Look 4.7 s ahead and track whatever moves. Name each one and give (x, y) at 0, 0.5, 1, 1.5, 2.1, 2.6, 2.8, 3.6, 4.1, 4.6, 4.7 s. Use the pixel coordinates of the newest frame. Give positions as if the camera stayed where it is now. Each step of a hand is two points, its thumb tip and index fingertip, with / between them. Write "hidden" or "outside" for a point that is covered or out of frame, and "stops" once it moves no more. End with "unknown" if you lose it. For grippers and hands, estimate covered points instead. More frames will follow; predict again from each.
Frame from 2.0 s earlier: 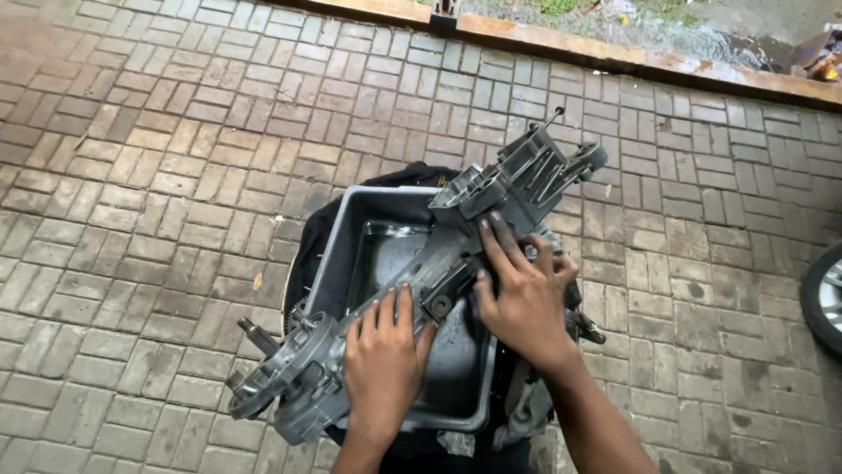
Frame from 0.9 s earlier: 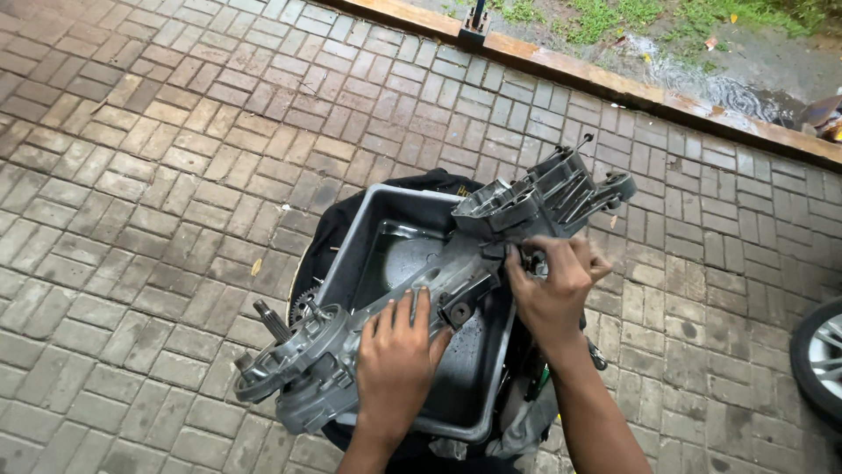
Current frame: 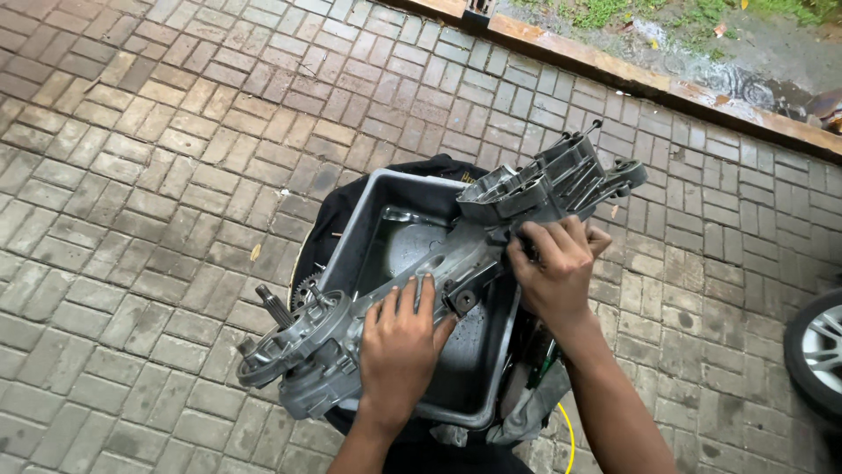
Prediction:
small dark scrubbing pad: (518, 237) (519, 231) (520, 206) (536, 197) (585, 150) (583, 146) (580, 149) (576, 152) (570, 165) (591, 154) (589, 151)
right hand: (512, 235)/(520, 233) (506, 227)/(518, 226) (513, 199)/(533, 208) (531, 193)/(549, 210) (578, 148)/(588, 161) (565, 159)/(578, 144) (569, 164)/(565, 154) (572, 165)/(565, 158) (567, 180)/(559, 178) (592, 170)/(574, 159) (589, 160)/(566, 160)

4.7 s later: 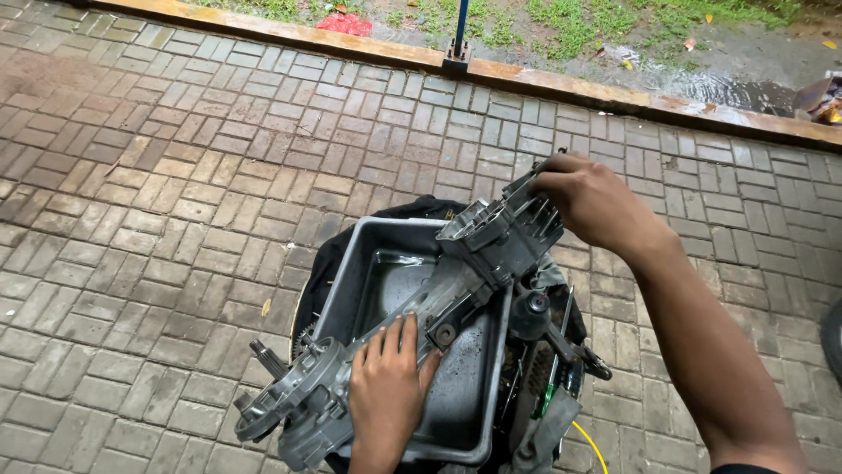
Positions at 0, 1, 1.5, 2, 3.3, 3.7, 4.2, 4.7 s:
small dark scrubbing pad: (537, 183) (520, 199) (525, 191) (527, 190) (515, 196) (524, 183) (529, 183) (530, 179)
right hand: (538, 191)/(519, 193) (524, 211)/(510, 202) (527, 206)/(516, 191) (523, 199)/(522, 196) (516, 208)/(516, 205) (525, 195)/(523, 191) (529, 193)/(528, 194) (531, 191)/(527, 188)

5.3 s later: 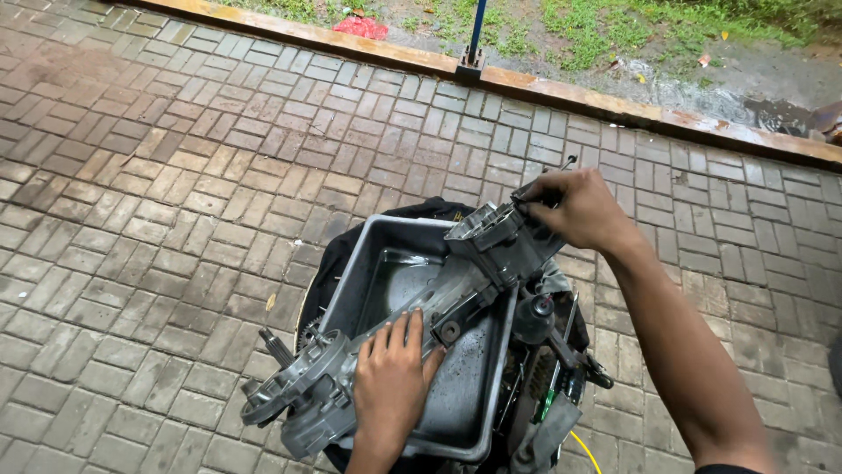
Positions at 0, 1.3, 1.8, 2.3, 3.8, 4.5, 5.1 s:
small dark scrubbing pad: (524, 200) (544, 184) (528, 193) (531, 185) (522, 196) (524, 203) (525, 196)
right hand: (524, 212)/(520, 206) (539, 195)/(542, 188) (522, 202)/(525, 201) (526, 195)/(527, 192) (523, 199)/(511, 199) (521, 203)/(513, 208) (518, 202)/(520, 201)

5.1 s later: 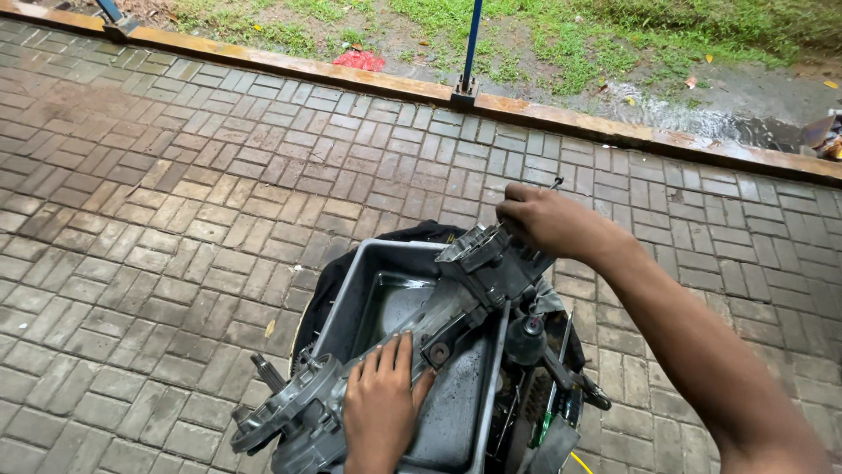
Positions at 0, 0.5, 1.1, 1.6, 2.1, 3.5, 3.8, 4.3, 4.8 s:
small dark scrubbing pad: (507, 220) (503, 225) (549, 202) (554, 221) (516, 234) (489, 243) (494, 239) (464, 269) (562, 204)
right hand: (500, 226)/(502, 224) (512, 227)/(499, 228) (538, 211)/(539, 210) (542, 232)/(541, 222) (504, 244)/(510, 226) (483, 247)/(494, 230) (488, 240)/(498, 232) (460, 265)/(467, 261) (555, 201)/(560, 197)

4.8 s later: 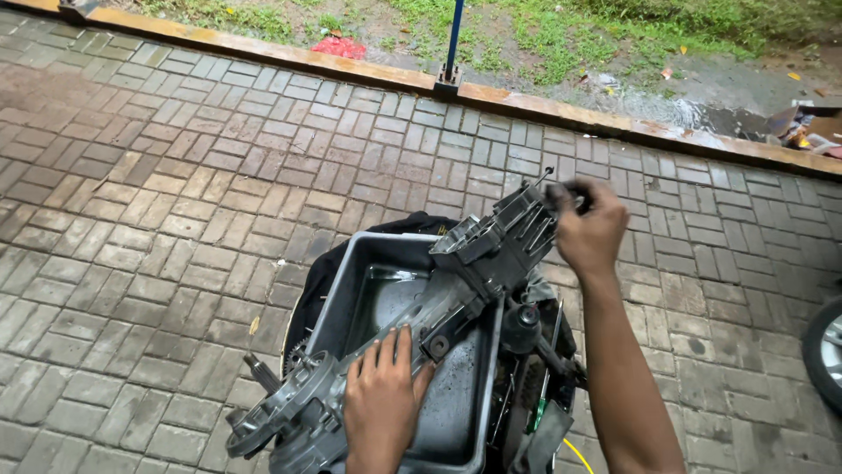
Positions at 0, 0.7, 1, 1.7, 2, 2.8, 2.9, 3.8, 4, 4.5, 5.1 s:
small dark scrubbing pad: (560, 194) (530, 191) (531, 192) (530, 191) (524, 195) (526, 191) (529, 197) (527, 194) (525, 186) (522, 189) (531, 188)
right hand: (553, 191)/(558, 187) (521, 205)/(530, 206) (524, 205)/(530, 202) (523, 204)/(526, 192) (519, 206)/(520, 193) (521, 203)/(519, 192) (528, 210)/(526, 197) (526, 206)/(521, 195) (520, 191)/(516, 182) (519, 193)/(517, 186) (533, 197)/(527, 188)

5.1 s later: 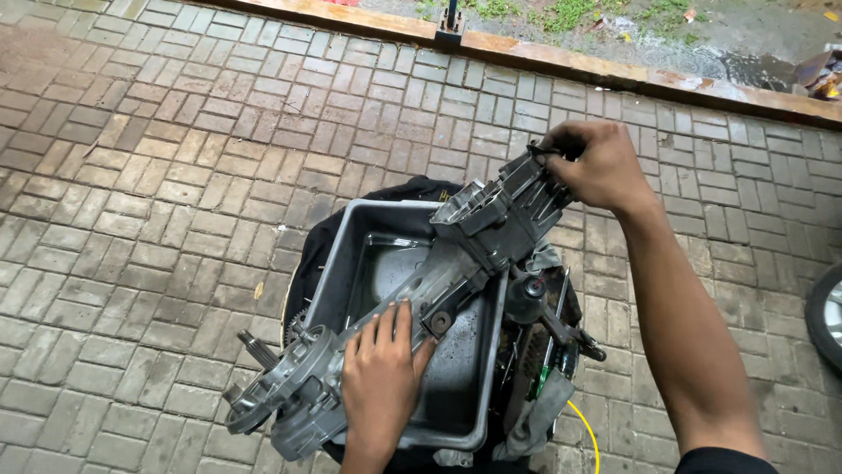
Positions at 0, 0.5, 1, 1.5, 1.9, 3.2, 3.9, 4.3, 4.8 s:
small dark scrubbing pad: (542, 151) (537, 150) (543, 142) (553, 200) (549, 202) (520, 228) (523, 232) (515, 243) (523, 224)
right hand: (545, 161)/(538, 152) (544, 155)/(542, 152) (551, 152)/(546, 145) (553, 206)/(544, 199) (555, 211)/(544, 201) (521, 240)/(519, 227) (534, 250)/(518, 234) (525, 253)/(519, 234) (522, 239)/(518, 223)

